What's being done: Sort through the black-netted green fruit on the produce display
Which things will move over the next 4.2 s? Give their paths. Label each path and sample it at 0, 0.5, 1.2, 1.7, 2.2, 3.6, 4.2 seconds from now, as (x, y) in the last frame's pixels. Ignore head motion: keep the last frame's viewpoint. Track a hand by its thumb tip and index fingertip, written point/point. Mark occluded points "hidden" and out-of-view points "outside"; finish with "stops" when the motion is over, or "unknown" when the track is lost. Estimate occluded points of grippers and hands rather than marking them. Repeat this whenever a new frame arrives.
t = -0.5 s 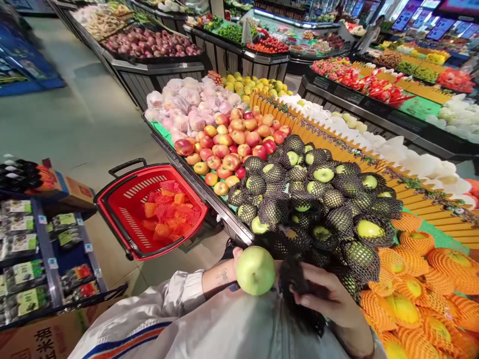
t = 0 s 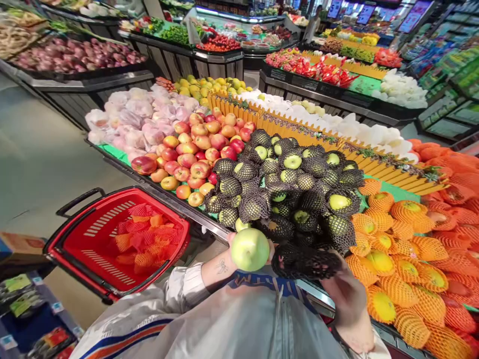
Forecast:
green apple: (250, 249) (231, 225) (259, 207) (266, 224) (266, 162) (260, 182) (260, 182)
black foam fruit net: (303, 262) (280, 240) (263, 221) (265, 217) (270, 166) (253, 187) (253, 187)
yellow-green apple in black net: (341, 202) (341, 202) (341, 202) (341, 202) (341, 202) (353, 196) (292, 161)
left hand: (234, 235)/(263, 259) (214, 208)/(240, 234) (248, 201)/(269, 207) unknown
right hand: (330, 262)/(326, 257) (303, 241)/(303, 239) (266, 207)/(266, 210) (282, 193)/(281, 203) (306, 214)/(306, 208) (338, 196)/(363, 189) (290, 191)/(289, 166)

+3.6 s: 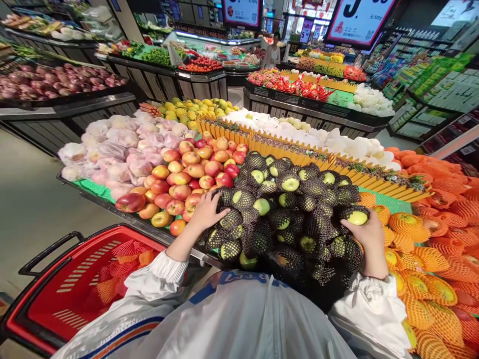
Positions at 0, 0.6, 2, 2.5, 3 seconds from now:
yellow-green apple in black net: (355, 216) (290, 184) (313, 188) stops
left hand: (230, 209)/(223, 194) (229, 204)/(219, 190) (271, 161)/(262, 150) (278, 181)/(277, 164) (229, 205)/(228, 204)
right hand: (341, 218)/(363, 209) (293, 217)/(288, 190) (414, 289)/(438, 283) (400, 268)/(409, 267) (329, 266)/(345, 250)

